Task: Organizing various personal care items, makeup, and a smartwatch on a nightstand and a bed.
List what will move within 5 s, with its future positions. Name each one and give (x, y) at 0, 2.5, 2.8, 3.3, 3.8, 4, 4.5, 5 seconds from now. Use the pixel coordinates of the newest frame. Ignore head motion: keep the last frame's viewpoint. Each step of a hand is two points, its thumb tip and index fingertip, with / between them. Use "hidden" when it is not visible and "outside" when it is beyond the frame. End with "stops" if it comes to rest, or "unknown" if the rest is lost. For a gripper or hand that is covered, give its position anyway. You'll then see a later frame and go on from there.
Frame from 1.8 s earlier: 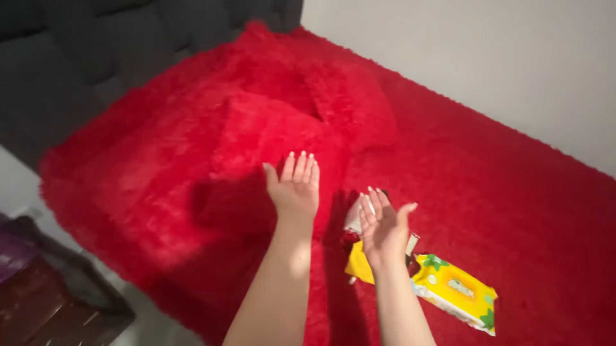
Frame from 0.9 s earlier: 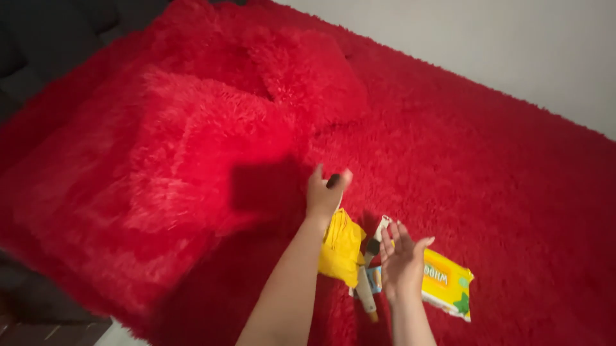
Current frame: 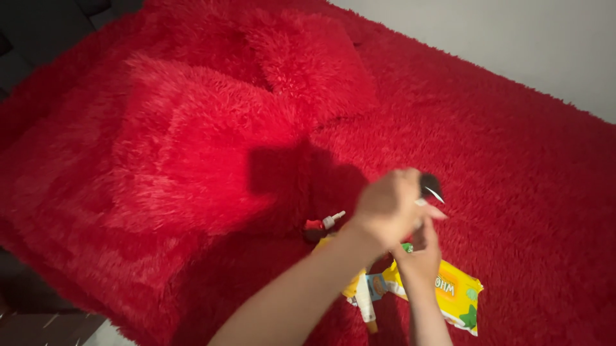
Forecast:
white pump bottle: (416, 204) hidden (436, 286) (424, 275) (406, 263) (436, 237) (419, 249) (427, 220)
yellow cloth: (348, 279) (472, 259) (454, 271) (406, 256) (433, 259) (398, 259) (360, 264) (348, 221)
left hand: (438, 213)/(408, 190) (486, 281)/(464, 240) (484, 299)/(467, 273) (399, 275)/(402, 234) (493, 318)/(483, 300) (436, 315)/(441, 293) (355, 233)/(381, 238) (343, 207)/(349, 222)
right hand: (387, 233)/(417, 210) (418, 325)/(437, 305) (399, 296)/(425, 266) (392, 286)/(419, 253) (392, 275)/(418, 244) (396, 271)/(423, 239) (386, 263)/(409, 233) (393, 235)/(416, 214)

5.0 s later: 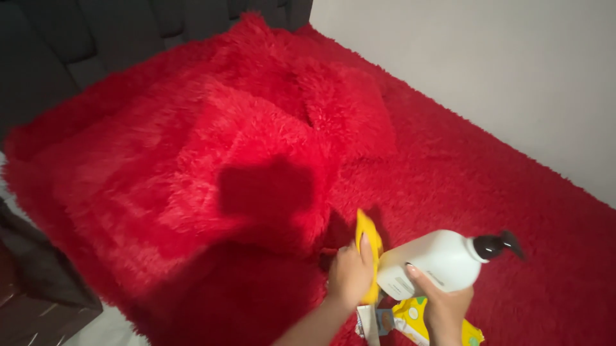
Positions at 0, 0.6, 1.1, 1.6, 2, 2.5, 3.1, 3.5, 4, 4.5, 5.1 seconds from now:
white pump bottle: (433, 265) (407, 256) (352, 207) (164, 209) outside outside outside outside outside outside outside
yellow cloth: (368, 252) (325, 221) stops
left hand: (366, 238)/(366, 254) (417, 290)/(404, 231) (352, 234)/(346, 185) (126, 267)/(104, 203) outside outside outside outside outside outside outside
right hand: (412, 270)/(433, 253) (384, 270)/(400, 247) unknown

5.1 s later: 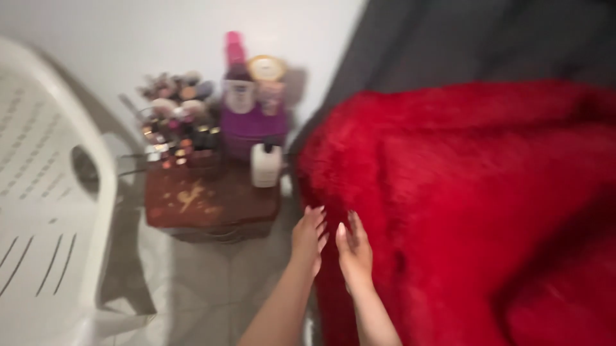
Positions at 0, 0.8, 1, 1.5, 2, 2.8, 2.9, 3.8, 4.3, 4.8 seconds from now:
left hand: (309, 211)/(321, 209) outside outside outside outside outside outside outside outside outside
right hand: (342, 228)/(355, 213) outside outside outside outside outside outside outside outside outside

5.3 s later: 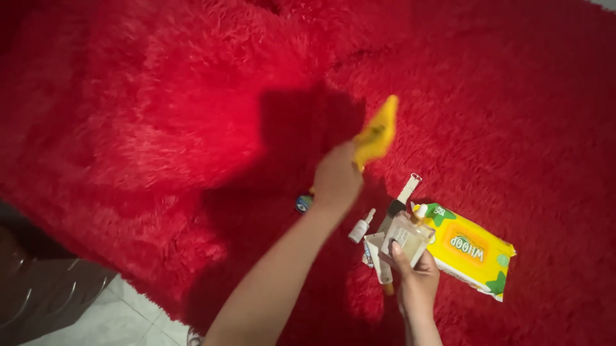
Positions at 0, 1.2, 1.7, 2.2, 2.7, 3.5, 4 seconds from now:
yellow cloth: (375, 136) (425, 203) (411, 193) (399, 158) (399, 158) (399, 158) hidden
square glass dropper bottle: (406, 240) (413, 253) (418, 245) (422, 229) (420, 185) (267, 172) outside
left hand: (363, 162)/(364, 144) (416, 219)/(416, 212) (411, 204)/(388, 201) (423, 226)/(420, 210) (420, 187)/(413, 166) (255, 209)/(238, 161) outside
right hand: (397, 247)/(401, 234) (405, 260)/(410, 247) (405, 254)/(407, 244) (411, 238)/(412, 225) (405, 199)/(408, 185) (270, 198)/(271, 173) outside

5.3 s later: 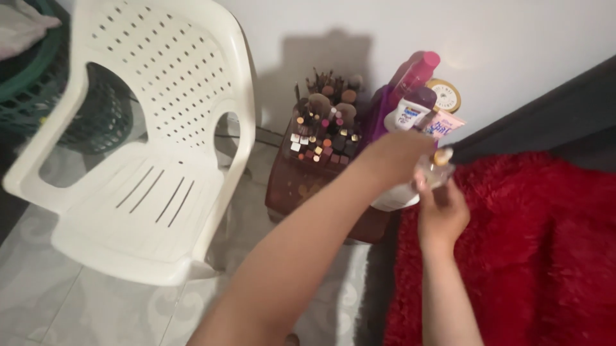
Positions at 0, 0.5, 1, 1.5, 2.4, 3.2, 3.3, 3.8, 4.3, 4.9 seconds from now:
square glass dropper bottle: (435, 171) (418, 125) (405, 122) (401, 128) (386, 124) stops
left hand: (423, 172)/(428, 152) (403, 123)/(412, 102) (387, 128)/(392, 105) (383, 134)/(389, 113) (364, 135)/(368, 114) (402, 146)/(406, 144) (444, 155)/(456, 157) outside outside outside
right hand: (420, 180)/(432, 167) (398, 135)/(415, 118) (389, 134)/(401, 123) (386, 137)/(401, 122) (391, 142)/(421, 128) (499, 225)/(526, 219) (543, 256)/(565, 249) outside outside outside

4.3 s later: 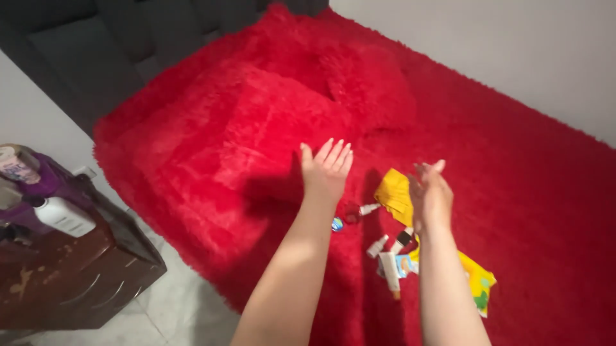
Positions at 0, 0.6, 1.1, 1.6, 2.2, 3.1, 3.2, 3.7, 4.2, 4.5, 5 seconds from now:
left hand: (298, 144)/(330, 138) (328, 141)/(359, 140) (317, 145)/(349, 145) (307, 150)/(337, 152) (312, 155)/(341, 156) (316, 157)/(343, 160) (315, 158)/(342, 161) (315, 159)/(340, 162) (319, 162)/(343, 164) (320, 159)/(342, 160) (337, 149)/(351, 157)
right hand: (440, 165)/(423, 165) (483, 186)/(459, 184) (467, 200)/(447, 197) (450, 215)/(435, 211) (446, 219)/(434, 216) (443, 225)/(429, 222) (445, 227)/(430, 224) (452, 229)/(436, 225) (457, 230)/(440, 228) (458, 230)/(440, 227) (445, 221)/(433, 223)

